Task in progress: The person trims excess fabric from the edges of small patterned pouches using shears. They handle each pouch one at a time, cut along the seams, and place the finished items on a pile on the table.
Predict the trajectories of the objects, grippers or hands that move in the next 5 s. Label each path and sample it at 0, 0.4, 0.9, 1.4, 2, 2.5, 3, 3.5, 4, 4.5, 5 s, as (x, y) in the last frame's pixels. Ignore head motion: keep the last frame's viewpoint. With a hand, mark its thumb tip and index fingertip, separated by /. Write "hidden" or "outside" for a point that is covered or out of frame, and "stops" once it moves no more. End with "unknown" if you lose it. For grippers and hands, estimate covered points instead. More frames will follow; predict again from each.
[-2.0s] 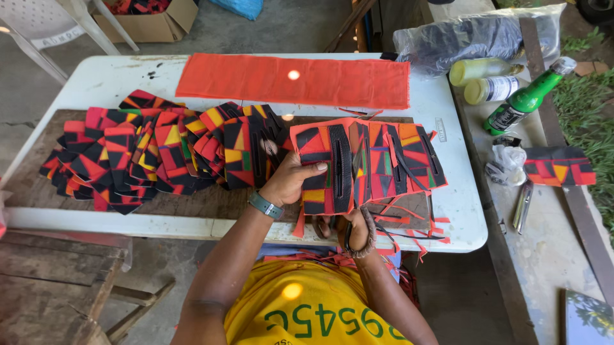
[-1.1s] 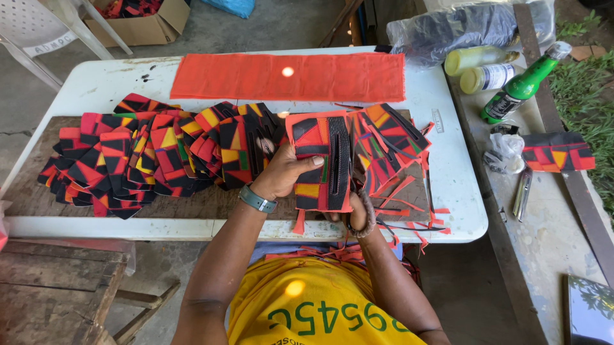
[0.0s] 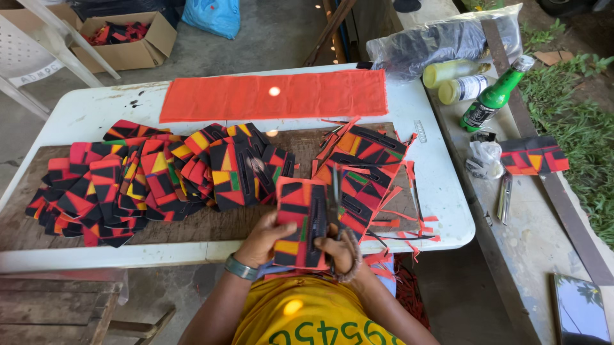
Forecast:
large shears with wrapped handles: (337, 213) (440, 202) (453, 216) (446, 193) (461, 177) (445, 185) (373, 176) (328, 116) (346, 159) (336, 198) (333, 197)
single patchwork zipper pouch: (301, 223) (402, 194) (420, 201) (413, 182) (422, 170) (392, 182) (312, 180) (246, 168) (272, 139) (276, 117) (275, 123)
strip of joined patchwork pouches: (363, 175) (376, 167) (449, 163) (444, 149) (391, 169) stops
left hand: (295, 224)/(302, 210) (356, 216)/(351, 194) (369, 217)/(372, 187) (373, 209)/(370, 181) (378, 208)/(377, 184) (346, 199)/(347, 179) (322, 192)/(327, 185) (264, 173)/(263, 163) (291, 164)/(290, 147) (293, 157)/(297, 137) (288, 159)/(292, 143)
right hand: (318, 241)/(316, 240) (408, 218)/(405, 214) (421, 221)/(423, 213) (419, 202)/(421, 196) (432, 187)/(430, 183) (412, 203)/(412, 200) (359, 182)/(347, 189) (317, 117)/(312, 125) (327, 177)/(320, 181) (324, 221)/(321, 218) (324, 223)/(317, 215)

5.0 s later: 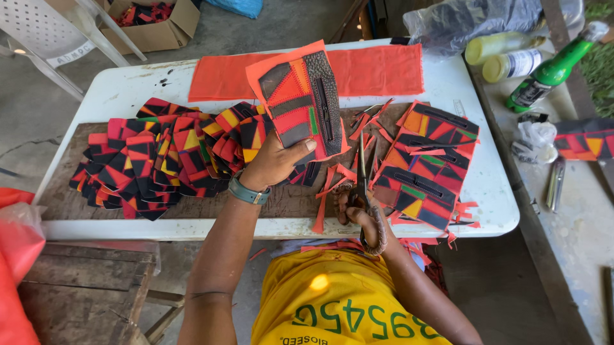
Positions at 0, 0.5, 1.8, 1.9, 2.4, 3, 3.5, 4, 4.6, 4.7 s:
large shears with wrapped handles: (361, 184) (356, 194) (367, 196) (367, 194) (365, 188) (372, 194) (375, 189) stops
single patchwork zipper pouch: (300, 103) (313, 111) (328, 129) (327, 128) (326, 124) (331, 139) (339, 148) (338, 149) (341, 166) (339, 163)
left hand: (315, 143)/(319, 126) (330, 149)/(332, 136) (335, 148)/(337, 140) (335, 148)/(337, 142) (333, 143)/(335, 128) (338, 157)/(342, 145) (344, 165)/(347, 152) (342, 164)/(345, 142) (342, 162)/(345, 151) (341, 160)/(345, 151)
right hand: (350, 211)/(343, 203) (344, 204)/(344, 198) (348, 204)/(347, 197) (350, 204)/(349, 198) (349, 201)/(341, 201) (353, 201)/(349, 204) (353, 194)/(351, 193) (353, 200)/(351, 208) (355, 196)/(350, 179) (353, 198)/(347, 184)

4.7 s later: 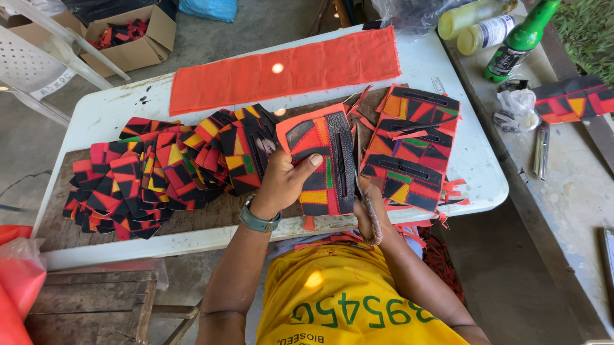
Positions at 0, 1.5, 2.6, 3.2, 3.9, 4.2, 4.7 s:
large shears with wrapped handles: (360, 177) (360, 179) (408, 140) (348, 173) (339, 171) (341, 170) (343, 166)
single patchwork zipper pouch: (319, 161) (327, 183) (332, 158) (280, 132) (281, 133) stops
left hand: (320, 157)/(324, 147) (328, 174)/(332, 159) (365, 182)/(367, 168) (314, 140)/(315, 129) (318, 140)/(316, 133) (319, 141)/(319, 135) (323, 140)/(320, 132)
right hand: (341, 193)/(334, 180) (345, 191)/(335, 181) (375, 165)/(373, 156) (338, 201)/(330, 198) (327, 190)/(325, 186) (326, 188)/(325, 184) (330, 184)/(330, 194)

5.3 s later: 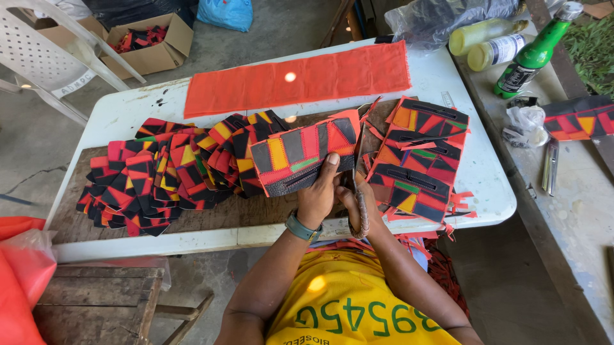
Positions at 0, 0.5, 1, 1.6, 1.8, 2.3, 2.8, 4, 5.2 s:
large shears with wrapped handles: (355, 172) (360, 173) (362, 174) (368, 170) (383, 159) (357, 176) (349, 179) stops
single patchwork zipper pouch: (306, 153) (312, 153) (310, 156) (302, 152) (321, 162) (280, 110) (307, 117) (309, 121) (314, 142)
left hand: (333, 159)/(336, 156) (338, 162)/(341, 161) (332, 167)/(333, 157) (322, 165)/(319, 152) (332, 192)/(336, 166) (300, 139)/(303, 125) (323, 151)/(326, 139) (319, 154)/(319, 133) (311, 138)/(311, 127)
right hand: (341, 189)/(337, 184) (343, 188)/(336, 186) (346, 189)/(346, 199) (352, 185)/(345, 193) (358, 184)/(351, 179) (345, 195)/(335, 195) (335, 196)/(332, 186) (334, 194)/(333, 201) (335, 199)/(331, 203)

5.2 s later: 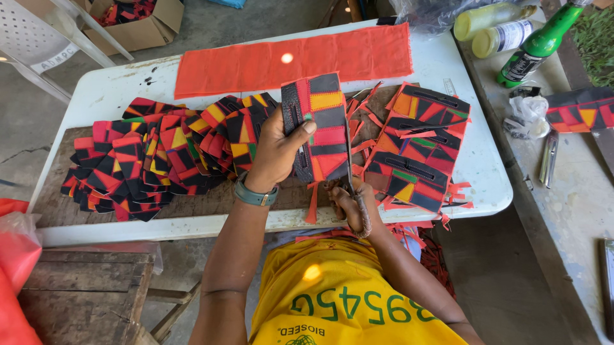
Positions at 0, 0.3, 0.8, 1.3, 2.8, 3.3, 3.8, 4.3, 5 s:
large shears with wrapped handles: (349, 171) (357, 175) (358, 172) (360, 170) (382, 162) (418, 136) (354, 162) stops
single patchwork zipper pouch: (317, 129) (323, 148) (327, 156) (330, 161) (320, 190) (336, 148) (294, 121) (299, 130) (300, 124)
left hand: (314, 125)/(314, 113) (321, 142)/(322, 125) (325, 149)/(324, 134) (328, 153)/(327, 132) (326, 185)/(340, 160) (366, 174)/(366, 164) (324, 128)/(328, 119) (330, 135)/(330, 123) (328, 132)/(329, 123)
right hand: (335, 189)/(331, 193) (338, 191)/(336, 188) (339, 191)/(337, 190) (342, 187)/(334, 184) (361, 177)/(358, 189) (377, 155)/(369, 153) (341, 186)/(332, 173) (338, 178)/(336, 161) (337, 176)/(337, 185)

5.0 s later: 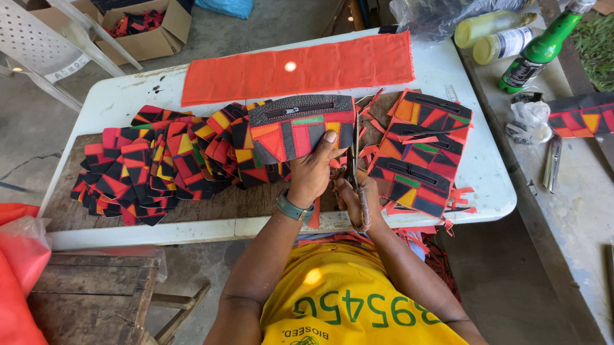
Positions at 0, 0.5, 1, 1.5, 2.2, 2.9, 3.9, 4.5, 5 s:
large shears with wrapped handles: (355, 167) (361, 167) (366, 171) (363, 173) (369, 168) (381, 170) (487, 161) (488, 163) (448, 168)
single patchwork zipper pouch: (301, 127) (315, 138) (318, 148) (316, 142) (321, 150) (303, 112) (277, 141) stops
strip of joined patchwork pouches: (422, 153) (422, 153) (422, 153) (422, 153) (422, 153) (422, 153) (422, 153) (443, 138) (426, 125)
left hand: (330, 135)/(331, 126) (339, 146)/(339, 140) (344, 159)/(347, 153) (344, 154)/(344, 148) (347, 161)/(347, 154) (315, 143)/(308, 118) (388, 197)/(371, 177) (395, 157)/(383, 144) (378, 143)/(367, 145)
right hand: (339, 179)/(338, 187) (343, 180)/(339, 182) (348, 180)/(342, 184) (347, 187)/(343, 173) (351, 181)/(346, 190) (363, 179)/(356, 194) (463, 161)/(455, 170) (460, 169)/(452, 177) (417, 176)/(412, 188)

